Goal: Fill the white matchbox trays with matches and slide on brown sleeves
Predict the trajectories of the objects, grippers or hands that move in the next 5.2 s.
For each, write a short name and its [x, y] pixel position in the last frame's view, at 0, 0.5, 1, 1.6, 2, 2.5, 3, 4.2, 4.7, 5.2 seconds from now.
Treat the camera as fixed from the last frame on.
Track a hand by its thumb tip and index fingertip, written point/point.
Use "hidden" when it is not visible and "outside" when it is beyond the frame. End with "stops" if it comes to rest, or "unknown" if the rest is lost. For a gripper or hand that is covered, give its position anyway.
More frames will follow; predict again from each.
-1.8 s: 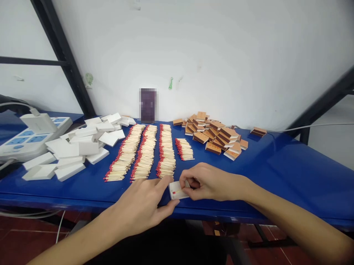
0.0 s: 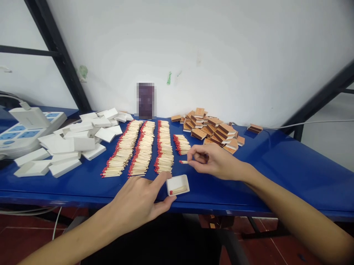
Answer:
red-tipped match: [186, 162] [176, 189] hidden hidden hidden hidden hidden hidden hidden hidden
right hand: [189, 165]/[190, 166] [185, 188]/[182, 190] [191, 154]/[189, 154] [189, 154]/[188, 156] [189, 155]/[188, 156] [190, 155]/[189, 156] [190, 156]/[190, 158] [191, 154]/[191, 156] stops

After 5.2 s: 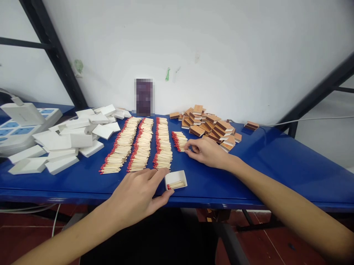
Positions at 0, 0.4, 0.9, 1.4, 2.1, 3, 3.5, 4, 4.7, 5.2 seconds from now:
red-tipped match: hidden [185, 151] [177, 179] hidden hidden hidden hidden hidden hidden hidden
red-tipped match: hidden hidden [185, 152] [185, 152] [181, 163] hidden hidden hidden hidden hidden
red-tipped match: hidden hidden hidden hidden hidden hidden [184, 151] [177, 174] hidden hidden
right hand: [187, 151]/[187, 152] [187, 153]/[189, 155] [183, 181]/[182, 181] [191, 152]/[190, 151] [184, 164]/[186, 165] [189, 151]/[188, 152] [187, 153]/[189, 155] [183, 175]/[184, 177] [188, 152]/[188, 152] [188, 151]/[185, 152]

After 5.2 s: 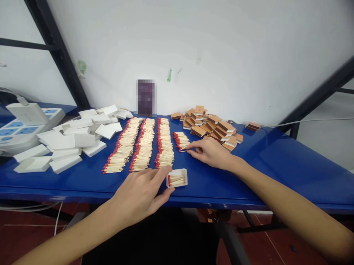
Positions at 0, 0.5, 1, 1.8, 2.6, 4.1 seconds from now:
left hand: [169, 186]/[171, 170] [170, 186]/[171, 171] [170, 186]/[171, 170] [170, 185]/[171, 170] [171, 187]/[170, 171] [173, 186]/[167, 178]
right hand: [189, 151]/[186, 152] [190, 152]/[187, 152] [190, 153]/[190, 154] [191, 156]/[193, 158] [187, 162]/[189, 164] [192, 152]/[191, 151]

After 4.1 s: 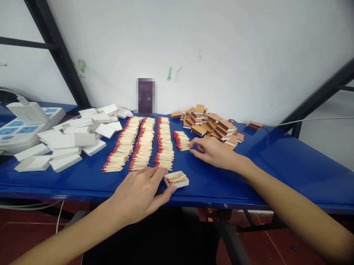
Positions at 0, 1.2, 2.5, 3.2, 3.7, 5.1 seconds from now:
left hand: [173, 186]/[167, 178] [173, 189]/[176, 177] [170, 187]/[178, 174] [172, 188]/[171, 178] [171, 188]/[176, 179] [171, 188]/[180, 179]
right hand: [192, 151]/[192, 150] [189, 156]/[190, 159] [190, 152]/[191, 155] [184, 169]/[184, 171] [182, 185]/[178, 188] [190, 149]/[190, 150]

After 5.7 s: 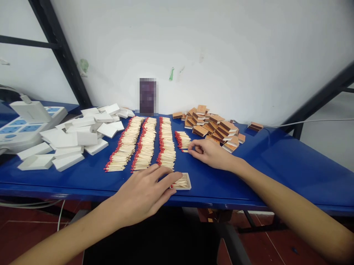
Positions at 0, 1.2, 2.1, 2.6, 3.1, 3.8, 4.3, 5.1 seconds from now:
left hand: [173, 188]/[182, 177] [173, 188]/[181, 176] [173, 188]/[174, 182] [173, 189]/[173, 183] [171, 188]/[179, 180] [172, 186]/[175, 179] [172, 187]/[174, 184] [172, 187]/[176, 177]
right hand: [190, 152]/[191, 154] [191, 155]/[194, 159] [191, 149]/[191, 150] [190, 150]/[190, 151] [192, 151]/[193, 153] [185, 160]/[189, 164] [191, 146]/[189, 147] [191, 148]/[192, 151]

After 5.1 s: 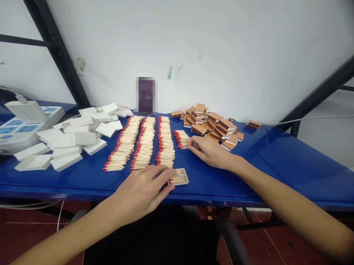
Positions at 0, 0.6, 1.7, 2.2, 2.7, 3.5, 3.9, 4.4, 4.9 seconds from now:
red-tipped match: [186, 147] [175, 174] hidden hidden hidden hidden hidden hidden hidden
red-tipped match: hidden hidden hidden hidden [186, 148] [175, 175] hidden hidden hidden
right hand: [190, 147]/[191, 149] [183, 176]/[184, 178] [179, 177]/[181, 178] [189, 150]/[190, 151] [192, 149]/[192, 150] [180, 174]/[182, 175] [184, 159]/[184, 161] [189, 155]/[192, 158] [193, 149]/[191, 148]

